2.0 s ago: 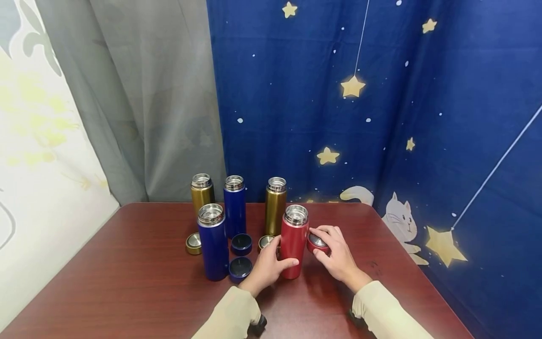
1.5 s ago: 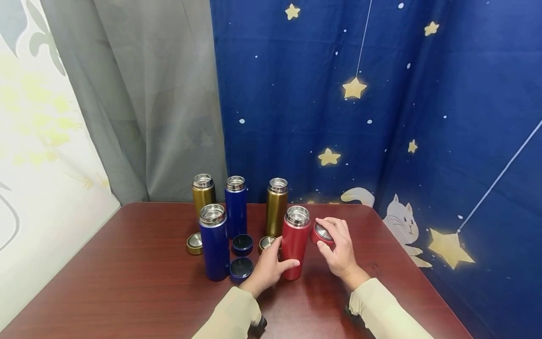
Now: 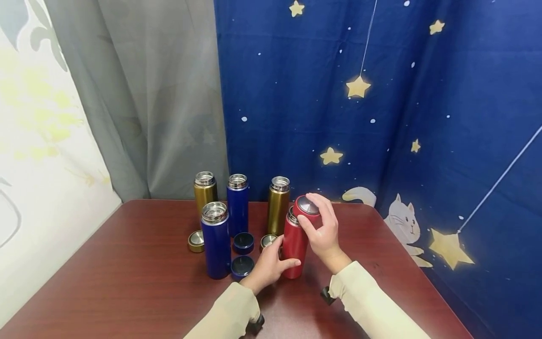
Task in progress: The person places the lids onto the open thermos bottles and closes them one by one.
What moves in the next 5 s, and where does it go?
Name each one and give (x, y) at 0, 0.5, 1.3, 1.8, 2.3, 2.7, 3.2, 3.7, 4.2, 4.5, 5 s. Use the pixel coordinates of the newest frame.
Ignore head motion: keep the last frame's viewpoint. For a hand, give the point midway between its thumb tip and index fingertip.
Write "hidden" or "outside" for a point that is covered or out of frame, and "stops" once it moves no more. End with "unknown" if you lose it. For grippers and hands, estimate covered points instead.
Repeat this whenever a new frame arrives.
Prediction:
left hand: (291, 247) (291, 248) (293, 228) stops
right hand: (299, 206) (290, 211) (291, 215) (290, 215) (286, 212) (292, 214) (293, 215) (288, 213) (289, 212) (295, 211) (300, 211)

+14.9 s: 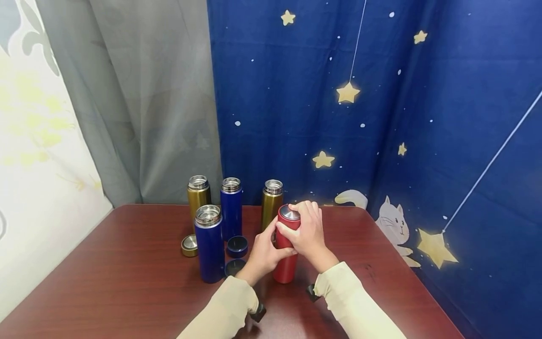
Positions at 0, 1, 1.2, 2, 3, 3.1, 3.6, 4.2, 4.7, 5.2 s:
red thermos bottle: (286, 250) (289, 249) (293, 249) (303, 246) (314, 242) (315, 242) (318, 243) (321, 241) (326, 241) (326, 241)
red lid with steel top: (290, 216) (293, 215) (297, 215) (308, 213) (320, 209) (321, 209) (325, 210) (328, 210) (334, 209) (334, 209)
left hand: (286, 231) (279, 235) (276, 237) (257, 249) (209, 255) (205, 254) (195, 247) (197, 242) (201, 237) (205, 233)
right hand: (279, 215) (282, 215) (285, 215) (297, 211) (308, 208) (309, 208) (314, 209) (316, 209) (322, 208) (323, 206)

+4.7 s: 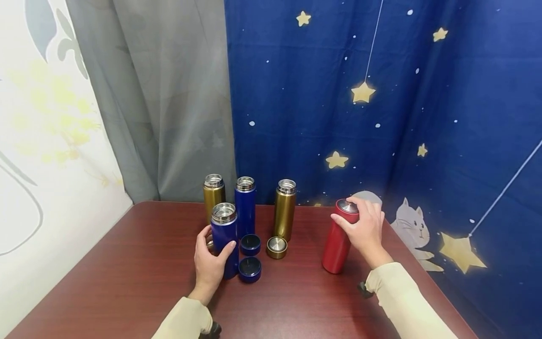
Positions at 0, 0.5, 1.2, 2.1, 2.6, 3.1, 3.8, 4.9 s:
blue thermos bottle: (226, 241) (226, 241) (226, 241) (225, 242) (227, 242) (231, 243) (237, 245) (248, 246)
blue lid with black top: (250, 269) (250, 269) (250, 269) (250, 269) (250, 269) (255, 270) (259, 272) (273, 244)
left hand: (217, 234) (220, 230) (220, 232) (219, 232) (221, 232) (225, 234) (231, 235) (243, 236)
right hand: (336, 208) (337, 207) (301, 235) (277, 248) (257, 255) (248, 268) (249, 273) (265, 242)

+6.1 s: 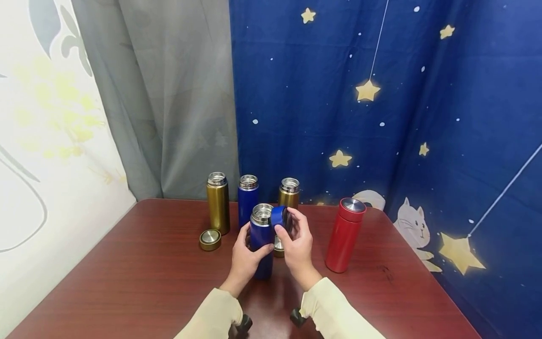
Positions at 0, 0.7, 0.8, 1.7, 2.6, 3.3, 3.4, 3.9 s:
blue lid with black top: (280, 218) (282, 212) (282, 210) (274, 206) stops
right hand: (278, 218) (277, 208) (275, 207) (264, 204) (266, 210) (261, 210) stops

